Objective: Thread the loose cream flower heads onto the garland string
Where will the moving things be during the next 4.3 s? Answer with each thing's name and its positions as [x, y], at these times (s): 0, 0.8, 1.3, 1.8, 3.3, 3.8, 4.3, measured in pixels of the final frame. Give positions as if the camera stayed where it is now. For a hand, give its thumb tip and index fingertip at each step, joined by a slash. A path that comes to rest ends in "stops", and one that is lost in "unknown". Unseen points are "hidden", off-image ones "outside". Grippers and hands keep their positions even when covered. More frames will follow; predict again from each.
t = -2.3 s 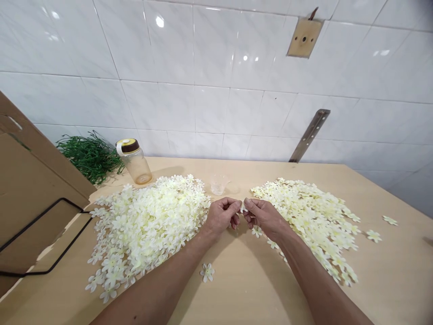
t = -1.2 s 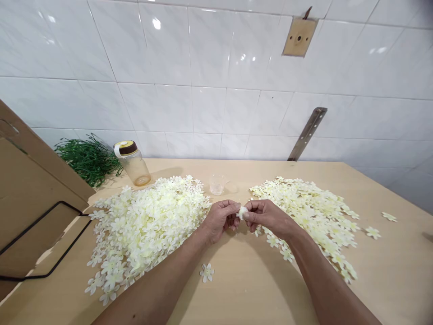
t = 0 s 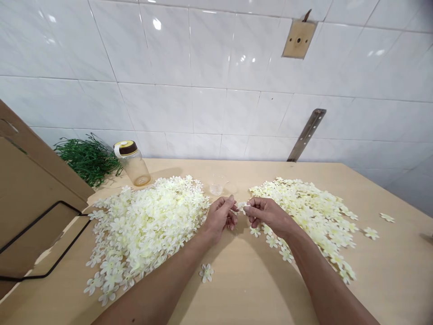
left hand: [237, 198]/[236, 206] [231, 200]/[231, 203] [227, 198]/[229, 201] [240, 205]/[239, 210] [240, 203]/[239, 208] [233, 198]/[232, 205] [231, 194]/[228, 204]
right hand: [244, 210]/[248, 214] [246, 208]/[250, 214] [249, 201]/[251, 211] [244, 208]/[244, 214] [244, 206]/[246, 216] [242, 210]/[246, 217] [245, 206]/[246, 214]

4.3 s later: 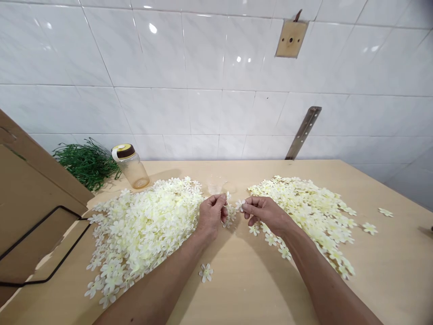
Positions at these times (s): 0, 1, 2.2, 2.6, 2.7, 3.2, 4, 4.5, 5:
single cream flower head: [228, 198] [238, 237] stops
left hand: [228, 194]/[226, 203] [232, 204]/[234, 198] [237, 203]/[239, 207] [241, 206]/[241, 210] [241, 207]/[243, 210] [237, 205]/[236, 209] [234, 199]/[232, 206] [241, 205]/[236, 204] [243, 209]/[241, 202]

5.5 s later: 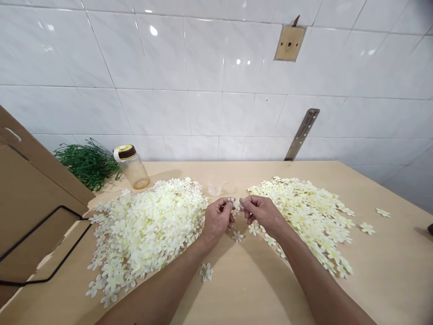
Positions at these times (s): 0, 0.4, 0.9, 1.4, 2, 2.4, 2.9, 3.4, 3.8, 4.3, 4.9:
cream fabric flower head: [236, 204] [237, 204] [226, 210] hidden hidden hidden hidden hidden hidden hidden hidden
cream fabric flower head: [254, 228] [254, 228] [254, 228] [254, 228] [254, 224] [248, 214] [246, 208] [237, 211] [236, 211] [235, 211] [236, 215]
left hand: [233, 203]/[237, 203] [232, 201]/[232, 204] [204, 199]/[213, 187] [247, 230]/[247, 213] [230, 262]/[242, 249] [227, 234]/[236, 228] [238, 216]/[234, 214] [234, 212]/[235, 221] [233, 211]/[233, 224] stops
right hand: [241, 199]/[243, 211] [241, 199]/[244, 211] [235, 213]/[234, 214] [251, 197]/[252, 206] [257, 229]/[257, 227] [248, 218]/[250, 216] [243, 205]/[243, 213] [233, 211]/[230, 209] [232, 216]/[230, 214] [234, 217]/[229, 213] [237, 219]/[241, 230]

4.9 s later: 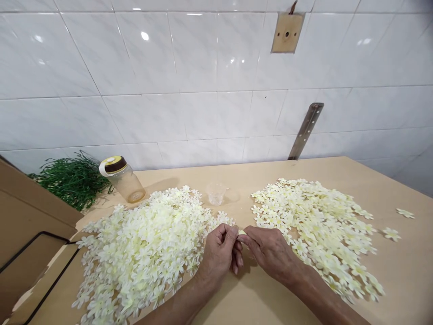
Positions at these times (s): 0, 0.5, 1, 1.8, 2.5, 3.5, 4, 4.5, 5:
cream fabric flower head: [242, 233] [241, 234] [238, 227] [247, 237] [246, 236] [247, 236] [242, 233] [244, 231] [254, 219]
left hand: [238, 225]/[239, 242] [235, 225]/[239, 244] [237, 226]/[239, 237] [245, 231]/[244, 243] [244, 230]/[243, 246] [242, 229]/[244, 246] [240, 228]/[243, 238] [247, 236]/[244, 246] [249, 242]/[252, 248]
right hand: [243, 236]/[248, 248] [243, 238]/[243, 250] [244, 236]/[247, 249] [245, 237]/[248, 251] [245, 238]/[254, 253] [246, 240]/[237, 236] [244, 236]/[238, 242] [241, 235]/[235, 227] [255, 220]/[256, 234]

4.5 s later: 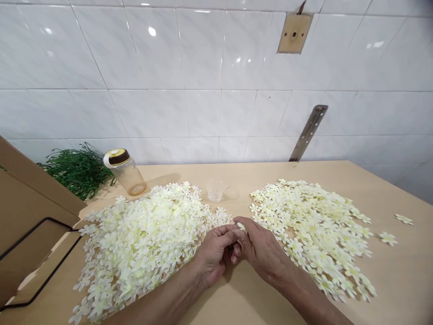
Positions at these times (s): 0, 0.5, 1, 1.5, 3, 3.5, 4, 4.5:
cream fabric flower head: [241, 226] [252, 215] hidden hidden [247, 219] [247, 228] [241, 231] [238, 227]
left hand: [244, 231]/[241, 241] [245, 237]/[248, 243] [246, 237]/[248, 244] [248, 239]/[250, 248] [246, 240]/[248, 248] [236, 227]/[237, 231] [240, 228]/[241, 238] [237, 227]/[240, 236]
right hand: [238, 230]/[233, 223] [253, 216]/[252, 230] [252, 215]/[252, 227] [247, 219]/[245, 219] [252, 215]/[242, 216] [247, 221]/[247, 230] [242, 226]/[239, 224] [240, 231]/[233, 226]

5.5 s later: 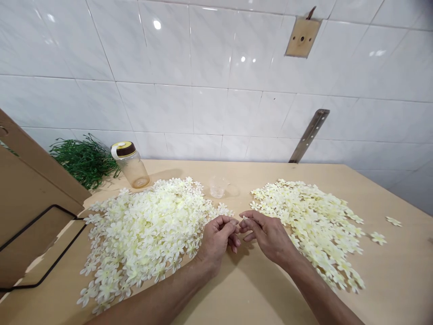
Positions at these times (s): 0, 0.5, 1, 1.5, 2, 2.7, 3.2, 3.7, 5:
cream fabric flower head: [242, 218] [244, 224] [252, 218] [245, 223] [241, 222] [237, 219] [238, 219] [249, 213] [238, 223]
right hand: [246, 219]/[239, 219] [243, 224]/[247, 236] [249, 219]/[243, 216] [244, 225]/[242, 229] [243, 225]/[237, 224] [241, 222]/[239, 216] [239, 223]/[239, 236] [248, 214]/[250, 231] [243, 220]/[238, 220]

